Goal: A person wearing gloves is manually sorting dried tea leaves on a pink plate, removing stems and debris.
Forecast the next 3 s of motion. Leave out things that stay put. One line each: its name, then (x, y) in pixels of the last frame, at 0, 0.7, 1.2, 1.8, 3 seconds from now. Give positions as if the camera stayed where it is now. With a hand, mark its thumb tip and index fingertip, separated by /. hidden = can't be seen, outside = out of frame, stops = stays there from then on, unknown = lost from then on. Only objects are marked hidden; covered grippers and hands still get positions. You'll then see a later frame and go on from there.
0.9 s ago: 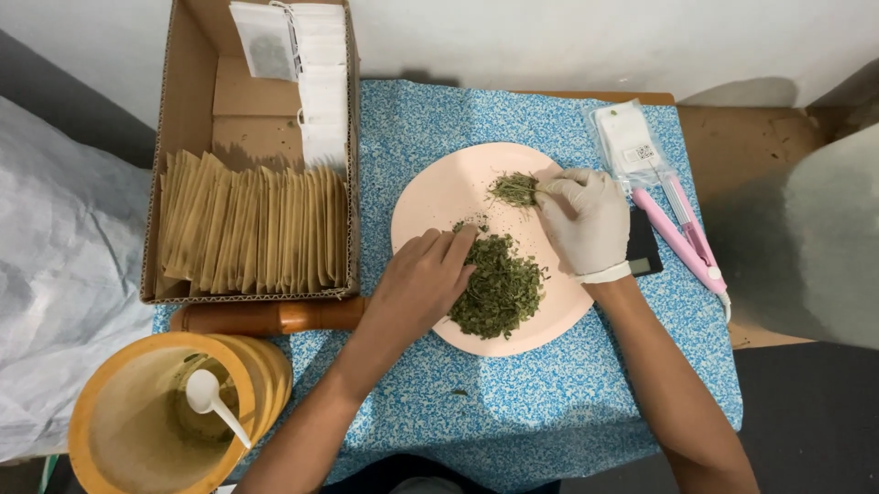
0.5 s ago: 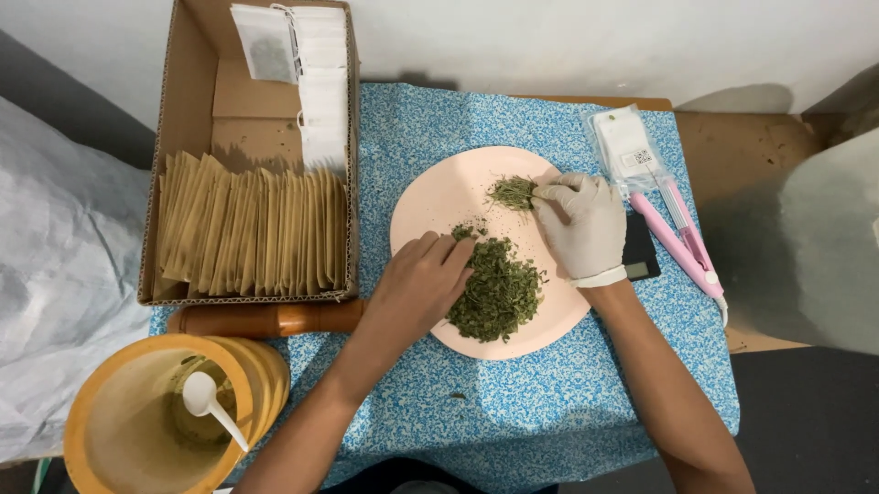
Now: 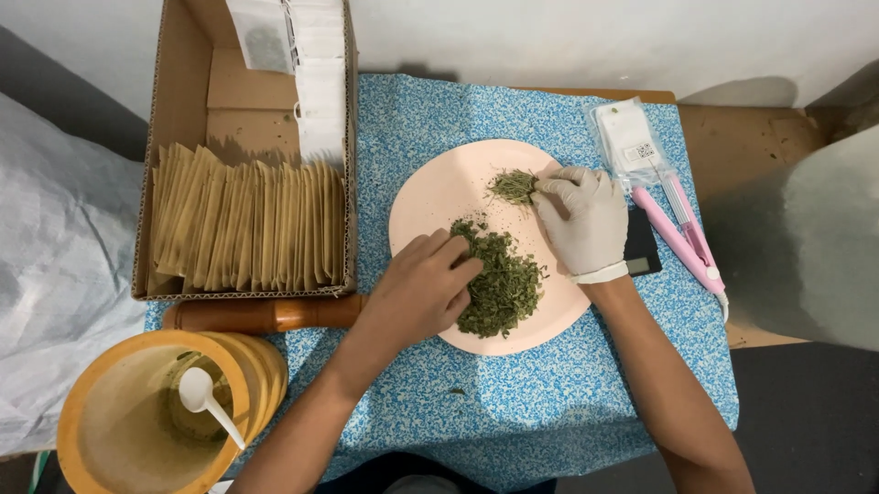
left hand: (463, 281)/(473, 271) (467, 296)/(476, 290) (469, 284)/(471, 282) (463, 265)/(460, 267) (466, 261)/(464, 262)
right hand: (537, 195)/(543, 191) (527, 202)/(528, 202) (502, 225)/(499, 225) (476, 268)/(477, 266) (482, 257)/(480, 247)

